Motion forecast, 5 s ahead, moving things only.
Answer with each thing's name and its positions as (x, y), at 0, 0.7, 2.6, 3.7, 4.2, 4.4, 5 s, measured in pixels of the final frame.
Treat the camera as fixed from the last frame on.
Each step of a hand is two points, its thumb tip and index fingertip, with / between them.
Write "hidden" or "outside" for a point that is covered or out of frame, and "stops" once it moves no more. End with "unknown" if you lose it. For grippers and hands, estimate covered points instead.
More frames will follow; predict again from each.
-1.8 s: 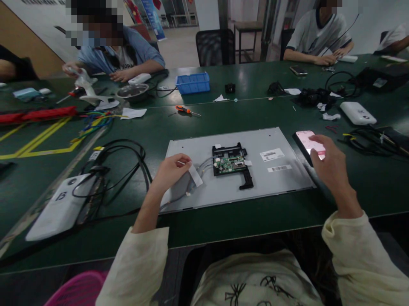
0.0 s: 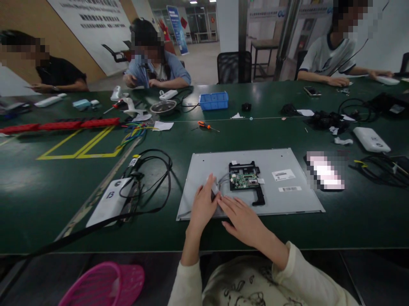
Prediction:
long white tape strip: (215, 189) (214, 191) (223, 199) stops
small white tape piece: (261, 181) (261, 181) (261, 181) (261, 181) (270, 172) (270, 170) hidden
left hand: (218, 193)/(215, 174) (212, 193)/(212, 179) (201, 151)/(194, 164) (234, 167)/(238, 160) (234, 167)/(238, 163) (233, 165)/(237, 164) (233, 162)/(236, 161)
right hand: (225, 223)/(217, 202) (229, 220)/(219, 201) (242, 224)/(233, 223) (264, 180)/(264, 180) (273, 169)/(271, 167) (271, 170)/(268, 165) (269, 171)/(266, 165)

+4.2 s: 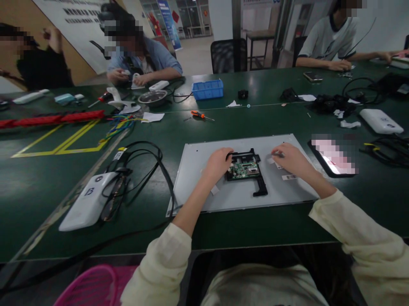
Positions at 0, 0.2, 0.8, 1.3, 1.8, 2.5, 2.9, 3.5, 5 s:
long white tape strip: (214, 189) (214, 189) (214, 189) (214, 189) (213, 182) (202, 173) hidden hidden hidden
left hand: (230, 156)/(235, 152) (229, 154)/(234, 153) (228, 151)/(232, 150) (223, 149)/(225, 149) (208, 173)/(210, 173) (209, 153)/(213, 149) (233, 149)/(234, 144) (231, 149)/(235, 150) (227, 152)/(232, 149)

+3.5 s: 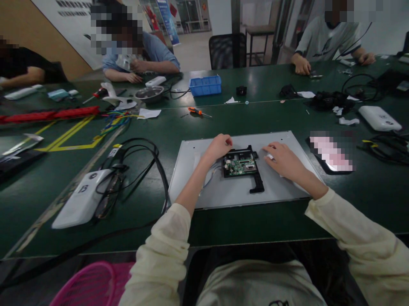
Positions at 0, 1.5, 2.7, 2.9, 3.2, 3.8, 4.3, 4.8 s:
small white tape piece: hidden (223, 147) (226, 149) (226, 146) (228, 144) (227, 147) (230, 142) (232, 143)
left hand: (228, 147)/(232, 147) (224, 149)/(229, 146) (224, 152)/(232, 147) (222, 144)/(227, 140) (226, 145)/(230, 142) (225, 148)/(227, 147) (227, 140)/(229, 140) (229, 141)/(232, 140)
right hand: (266, 157)/(262, 150) (270, 159)/(266, 154) (252, 174)/(245, 171) (251, 174)/(245, 171) (250, 174)/(245, 169) (258, 161)/(253, 158) (271, 158)/(267, 154) (272, 154)/(269, 155)

